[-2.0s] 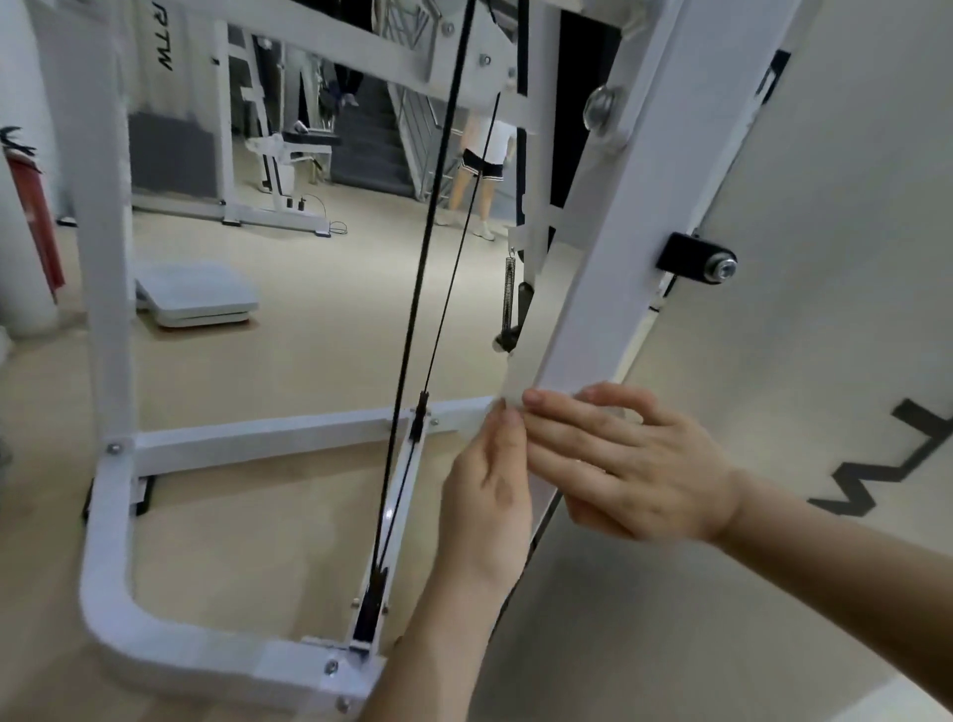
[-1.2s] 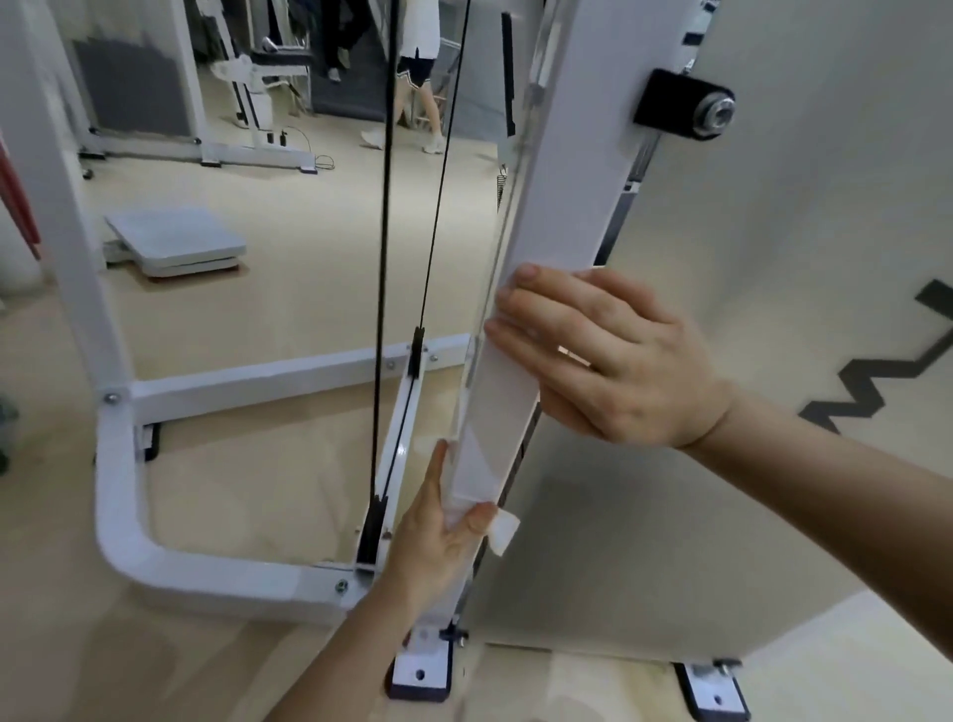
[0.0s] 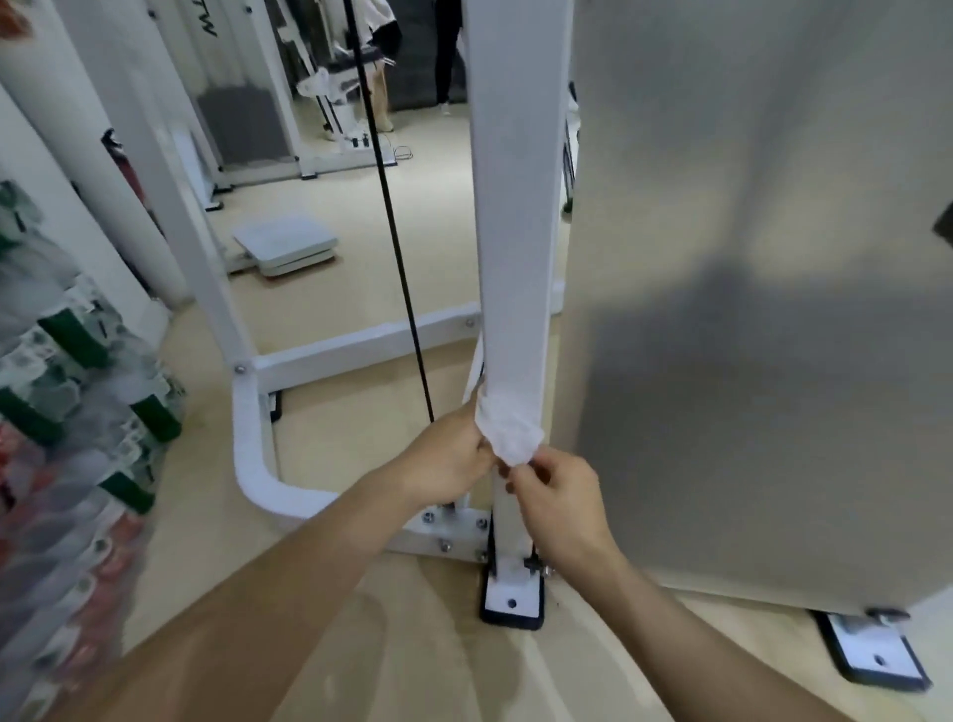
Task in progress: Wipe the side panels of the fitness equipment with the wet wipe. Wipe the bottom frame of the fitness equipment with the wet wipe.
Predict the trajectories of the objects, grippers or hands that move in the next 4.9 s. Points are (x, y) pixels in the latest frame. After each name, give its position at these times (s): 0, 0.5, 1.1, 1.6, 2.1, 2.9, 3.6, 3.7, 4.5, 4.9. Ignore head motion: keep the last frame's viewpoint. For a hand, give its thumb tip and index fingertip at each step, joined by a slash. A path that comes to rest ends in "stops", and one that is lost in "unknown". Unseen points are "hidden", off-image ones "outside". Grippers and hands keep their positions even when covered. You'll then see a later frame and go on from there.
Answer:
white wet wipe: (509, 426) (505, 531) (516, 540) (487, 516) (478, 558) (877, 432) (945, 554) (903, 585) (931, 621) (912, 630)
left hand: (507, 440)/(506, 408) (508, 561)/(505, 497) (522, 530)/(504, 480) (455, 581)/(470, 562) (473, 555)/(492, 545) (574, 487)/(625, 473) (715, 543)/(742, 536) (737, 549)/(736, 545) (832, 548)/(829, 518) (755, 556)/(745, 530)
right hand: (515, 464)/(508, 488) (471, 532)/(473, 544) (523, 549)/(509, 550) (464, 558)/(450, 555) (461, 568)/(457, 563) (878, 425)/(874, 438) (897, 549)/(916, 540) (854, 560)/(870, 570) (869, 582)/(936, 588) (833, 583)/(883, 602)

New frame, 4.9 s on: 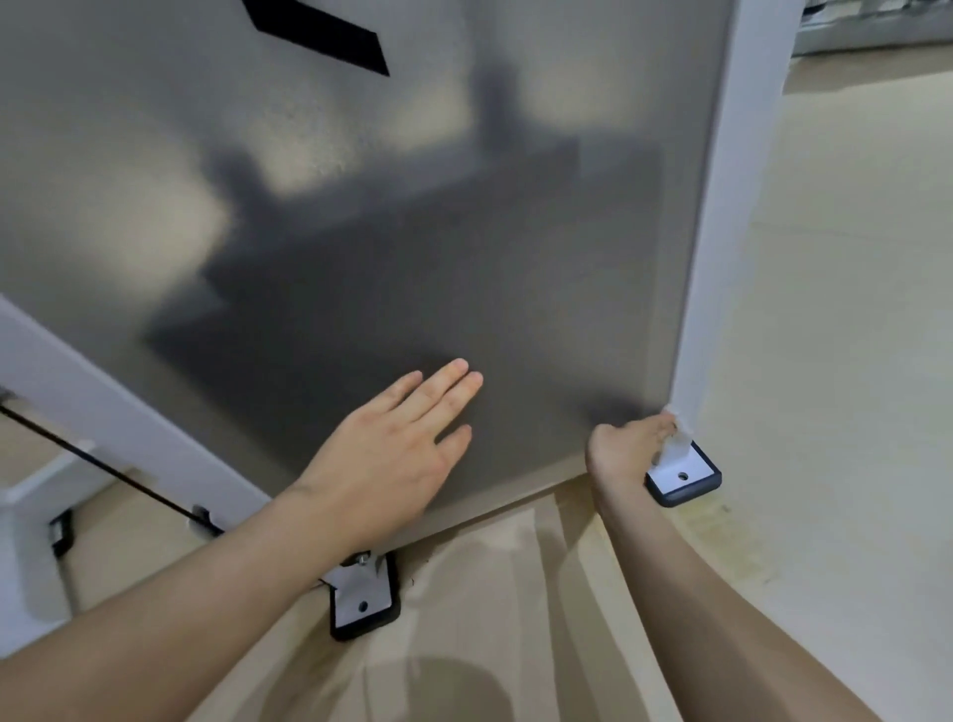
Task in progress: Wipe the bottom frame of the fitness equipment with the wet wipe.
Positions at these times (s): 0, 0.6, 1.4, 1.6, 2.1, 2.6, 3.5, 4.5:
white wet wipe: (673, 439) (446, 507) (332, 547) (300, 547) (222, 557) (251, 556) (264, 553) (211, 580)
left hand: (430, 451)/(458, 427) (369, 532)/(410, 503) (261, 615)/(312, 583) (287, 603)/(321, 565) (245, 587)/(256, 568) (215, 610)/(242, 566) (193, 661)/(234, 589) (198, 617)/(211, 601)
right hand: (604, 432)/(655, 426) (452, 519)/(440, 520) (329, 546)/(354, 558) (311, 561)/(312, 574) (244, 595)/(195, 601) (230, 618)/(245, 580) (257, 616)/(271, 543) (203, 615)/(225, 571)

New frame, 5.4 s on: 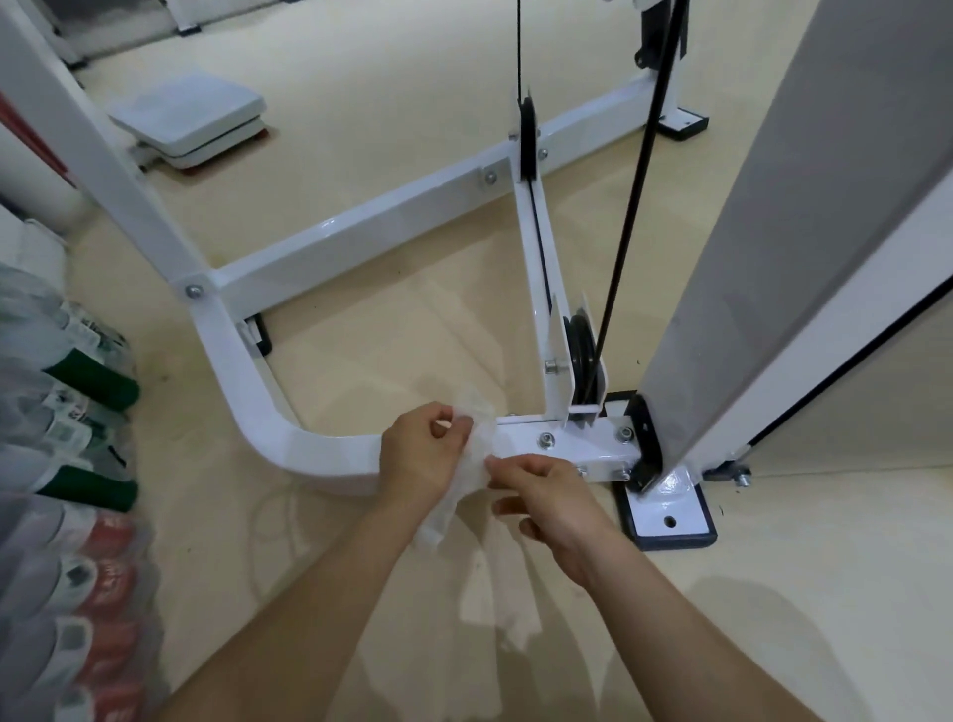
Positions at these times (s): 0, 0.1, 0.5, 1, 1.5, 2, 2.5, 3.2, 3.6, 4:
white wet wipe: (465, 459) (465, 440) (502, 430) (401, 494) (273, 455) (288, 454) (253, 388) (212, 313) (207, 302) (246, 355)
left hand: (464, 414)/(462, 419) (452, 398)/(437, 385) (493, 463)/(492, 407) (391, 478)/(390, 436) (283, 467)/(282, 393) (314, 471)/(296, 401) (272, 452)/(273, 420) (233, 335)/(192, 333) (215, 297)/(198, 319) (275, 383)/(226, 360)
right hand: (484, 459)/(487, 477) (515, 461)/(508, 460) (500, 499)/(506, 428) (476, 527)/(447, 444) (346, 495)/(312, 429) (276, 455)/(264, 402) (271, 428)/(280, 392) (271, 424)/(288, 434) (275, 427)/(293, 428) (284, 410)/(279, 361)

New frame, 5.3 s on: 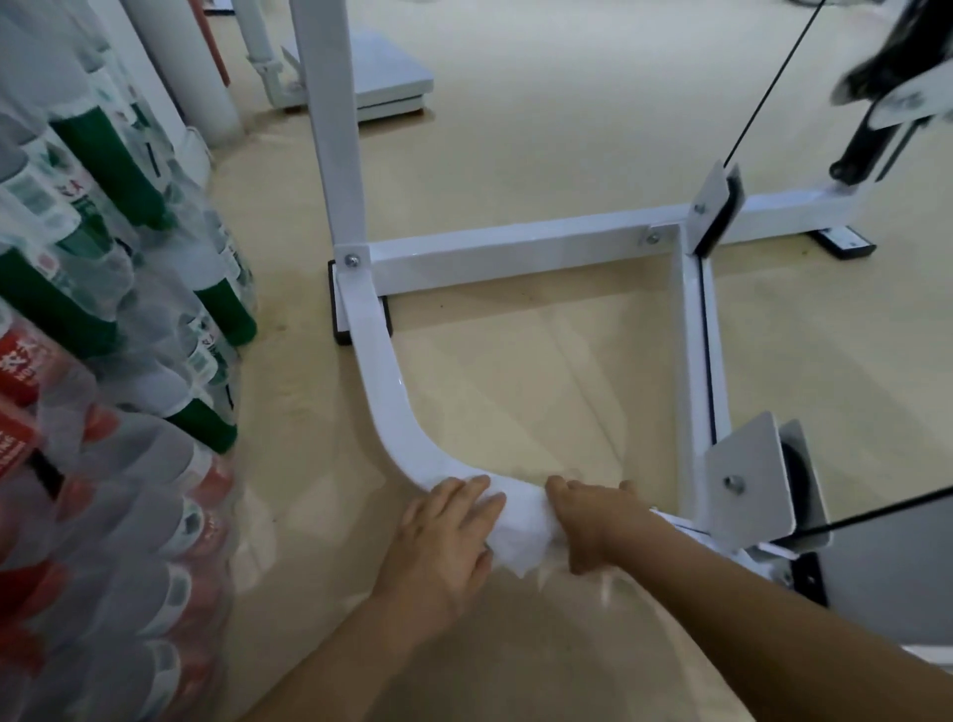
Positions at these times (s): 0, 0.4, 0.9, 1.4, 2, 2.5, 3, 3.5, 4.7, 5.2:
white wet wipe: (517, 533) (438, 486) hidden hidden (518, 451) (420, 287) (363, 237) (356, 227) outside outside
left hand: (484, 555)/(497, 508) (404, 535)/(434, 497) (451, 526)/(462, 472) (489, 538)/(491, 486) (483, 423)/(489, 426) (413, 251)/(405, 228) (322, 210)/(329, 217) (334, 223)/(324, 223) outside outside
right hand: (564, 555)/(552, 483) (441, 509)/(471, 478) (476, 543)/(474, 500) (511, 523)/(509, 485) (522, 405)/(510, 398) (526, 264)/(521, 245) (421, 232)/(399, 233) (367, 241)/(357, 229) outside outside

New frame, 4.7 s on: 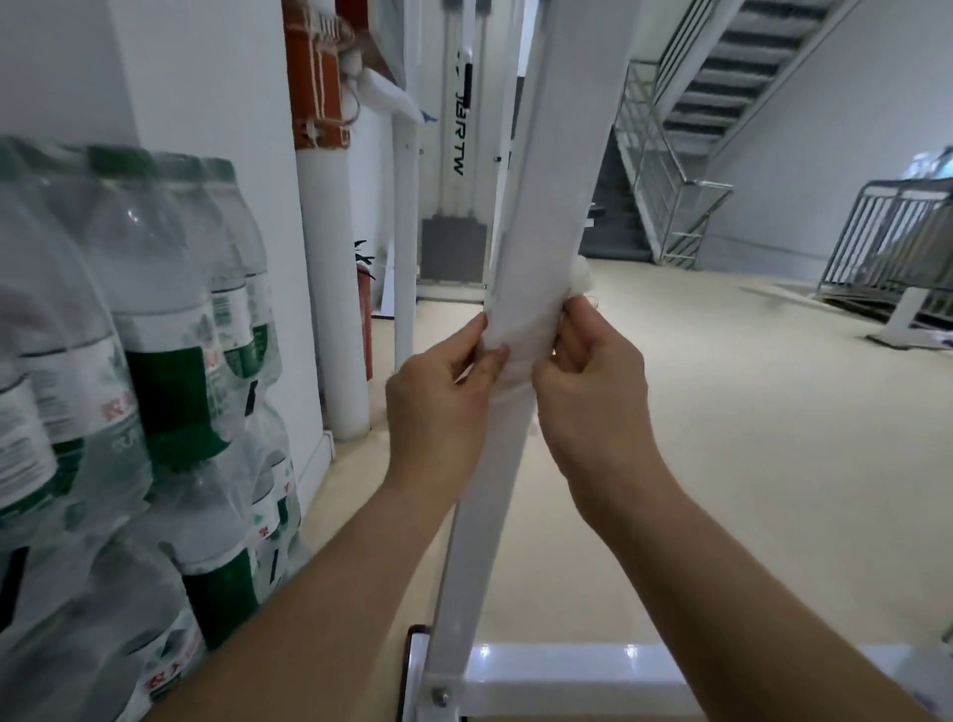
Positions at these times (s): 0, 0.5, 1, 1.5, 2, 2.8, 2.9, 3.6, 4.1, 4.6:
white wet wipe: (529, 335) (560, 180) (594, 20) (542, 243) (496, 446) (449, 669) (450, 670) outside outside outside
left hand: (507, 340)/(485, 305) (563, 175)/(542, 185) outside (525, 233)/(510, 198) (482, 441)/(471, 408) (436, 658)/(434, 627) (438, 657)/(435, 630) outside outside outside
right hand: (543, 370)/(520, 313) (562, 212)/(560, 153) (595, 49)/(582, 56) (541, 261)/(535, 259) (503, 443)/(494, 421) (446, 678)/(449, 664) (445, 684)/(454, 670) outside outside outside

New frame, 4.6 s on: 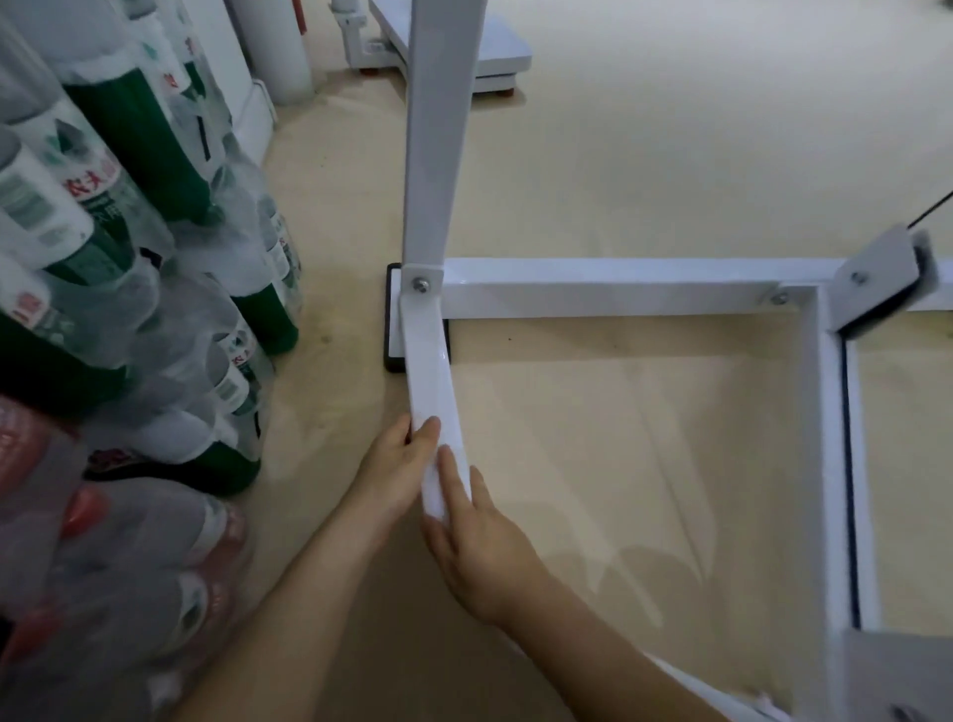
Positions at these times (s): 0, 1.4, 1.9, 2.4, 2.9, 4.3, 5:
white wet wipe: (432, 476) outside (711, 717) outside outside hidden hidden
left hand: (433, 424)/(438, 421) outside/(705, 651) outside/(698, 707) outside outside unknown
right hand: (425, 515)/(445, 445) outside/(669, 679) outside outside outside unknown

